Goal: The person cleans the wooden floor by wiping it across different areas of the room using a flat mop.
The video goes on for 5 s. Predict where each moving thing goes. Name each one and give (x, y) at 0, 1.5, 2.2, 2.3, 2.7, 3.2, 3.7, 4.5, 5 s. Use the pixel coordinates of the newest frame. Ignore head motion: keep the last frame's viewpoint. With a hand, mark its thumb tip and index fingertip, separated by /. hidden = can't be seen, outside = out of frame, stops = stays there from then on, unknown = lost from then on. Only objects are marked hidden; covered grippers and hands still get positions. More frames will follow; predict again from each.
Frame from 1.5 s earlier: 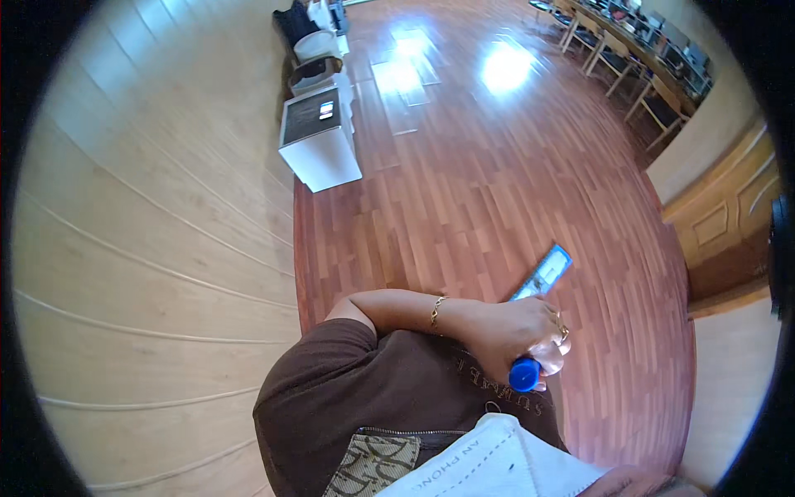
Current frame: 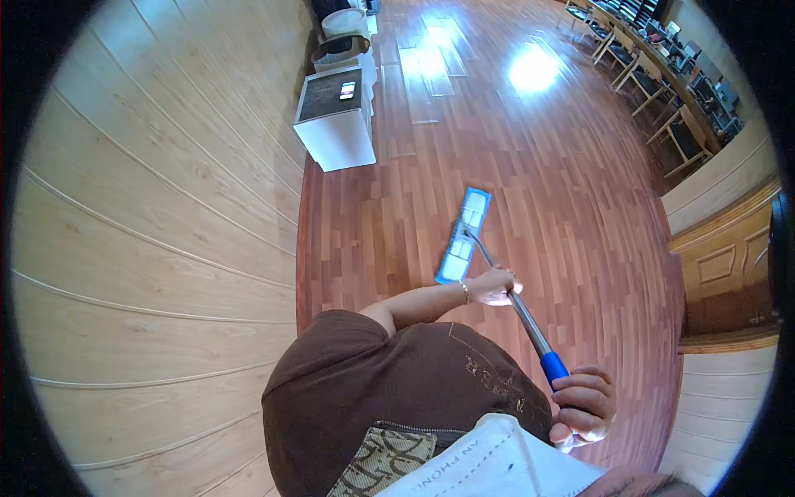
blue flat mop with metal handle: (465, 234) (501, 251) (521, 290) (522, 286) (505, 280) (475, 283) (464, 249) (576, 192) (598, 247)
left hand: (511, 302)/(506, 298) (507, 326)/(499, 317) (475, 370)/(475, 368) (479, 368)/(479, 366) (496, 349)/(496, 338) (494, 311)/(484, 306) (483, 267)/(476, 265) (557, 272)/(553, 263) (545, 328)/(547, 325)
right hand: (537, 446)/(563, 416) (514, 426)/(523, 410) (380, 399)/(397, 407) (385, 398)/(402, 405) (421, 407)/(436, 406) (474, 398)/(483, 394) (514, 325)/(514, 328) (539, 296)/(554, 298) (524, 322)/(531, 335)

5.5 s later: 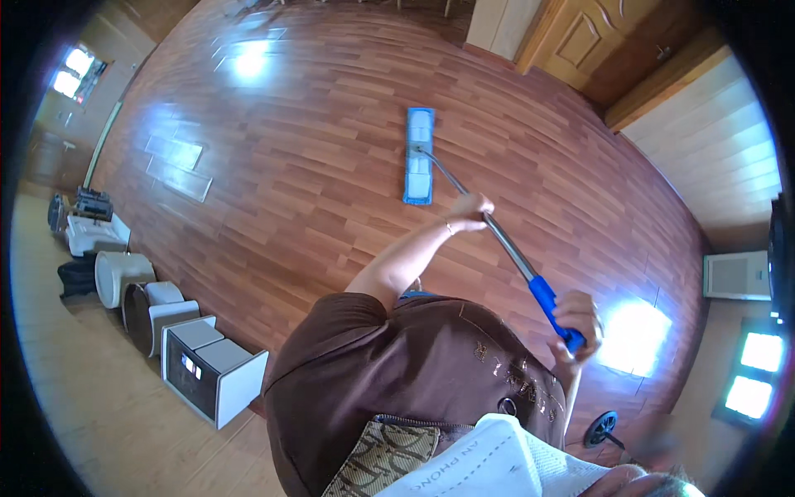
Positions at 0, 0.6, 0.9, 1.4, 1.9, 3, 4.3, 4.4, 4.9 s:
blue flat mop with metal handle: (420, 154) (287, 207) (265, 291) (297, 359) (401, 310) (617, 320) (674, 404) (668, 418) (641, 444)
left hand: (488, 220)/(476, 217) (365, 227)/(356, 232) (346, 272)/(340, 276) (366, 307)/(361, 313) (473, 284)/(459, 289) (483, 401)/(492, 360) (691, 374)/(692, 367) (693, 376)/(695, 369) (698, 362)/(698, 363)
right hand: (542, 339)/(558, 321) (430, 299)/(432, 291) (434, 317)/(433, 310) (473, 352)/(472, 345) (569, 467)/(569, 454) (491, 289)/(496, 285) (632, 358)/(633, 361) (631, 370)/(631, 373) (609, 397)/(609, 400)

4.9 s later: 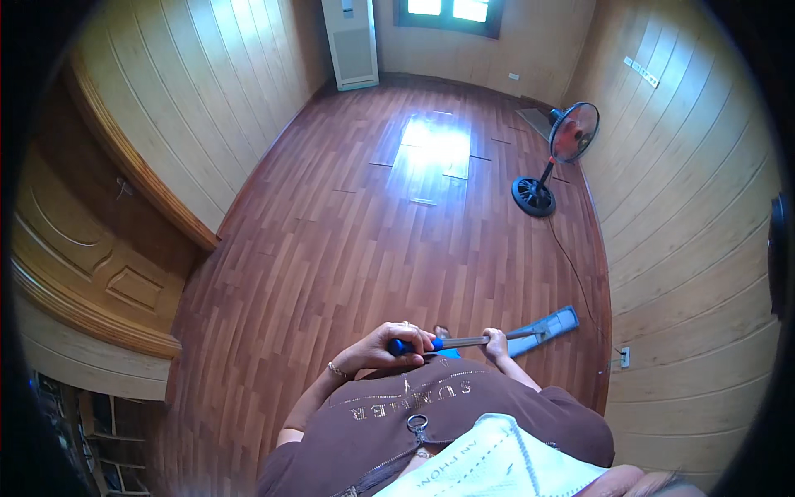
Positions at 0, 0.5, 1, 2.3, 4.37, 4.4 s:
blue flat mop with metal handle: (538, 332) (501, 256) (396, 187) (295, 343) (248, 282) (248, 291)
left hand: (421, 366)/(425, 355) (413, 309)/(403, 300) (392, 268)/(378, 261) (478, 326)/(430, 349) (362, 224)/(328, 214) (361, 230)/(322, 211)
right hand: (479, 340)/(482, 339) (451, 290)/(459, 289) (394, 253)/(396, 247) (380, 402)/(377, 405) (329, 262)/(306, 265) (328, 262)/(308, 261)

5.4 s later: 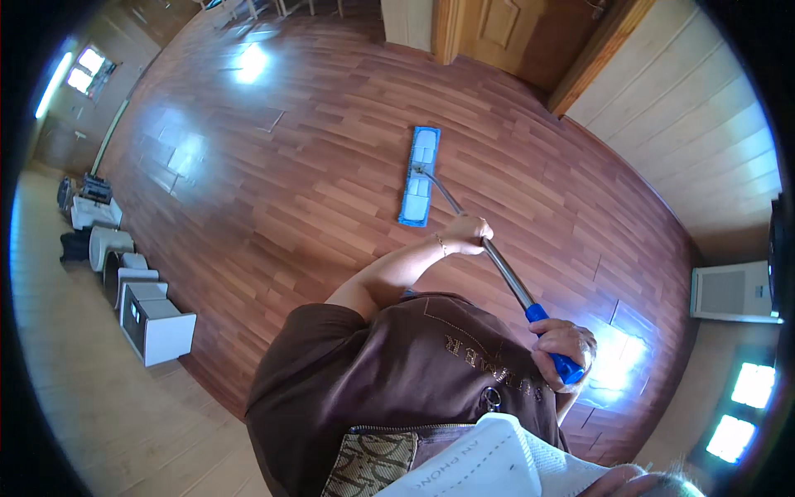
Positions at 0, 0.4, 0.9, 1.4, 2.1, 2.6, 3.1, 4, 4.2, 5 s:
blue flat mop with metal handle: (420, 174) (318, 185) (251, 252) (262, 189) (396, 98) (341, 61) (250, 106) (255, 62) (286, 37) (408, 17)
left hand: (488, 248)/(475, 243) (400, 220)/(389, 226) (339, 246)/(332, 255) (368, 210)/(361, 216) (478, 182)/(474, 179) (410, 115)/(410, 112) (311, 135)/(306, 138) (296, 96)/(289, 99) (321, 82)/(310, 83) (437, 94)/(431, 90)
right hand: (533, 353)/(544, 344) (467, 325)/(460, 298) (397, 272)/(378, 267) (419, 242)/(410, 230) (497, 220)/(509, 202) (431, 86)/(436, 81) (337, 69)/(334, 71) (301, 44)/(300, 44) (311, 39)/(312, 38) (356, 24)/(373, 20)

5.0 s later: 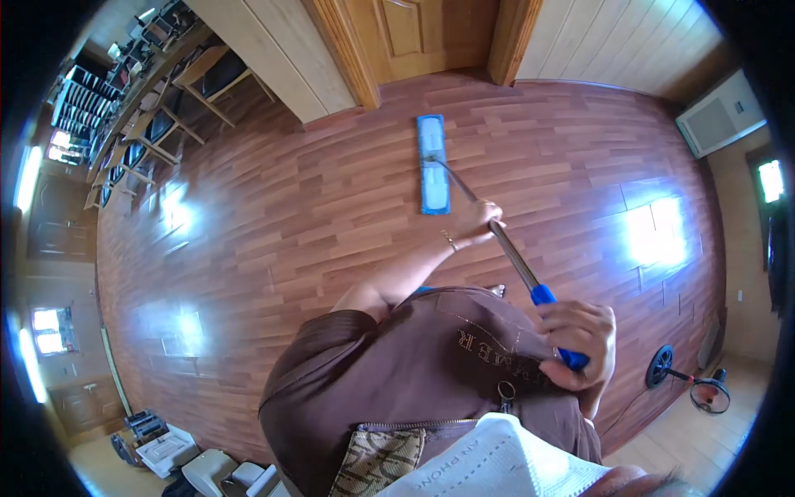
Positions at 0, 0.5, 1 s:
blue flat mop with metal handle: (432, 163) (457, 197) (383, 218)
left hand: (503, 228)/(491, 224) (535, 277)/(531, 270) (479, 256)/(479, 240)
right hand: (536, 362)/(551, 340) (593, 469)/(623, 416) (586, 438)/(583, 398)

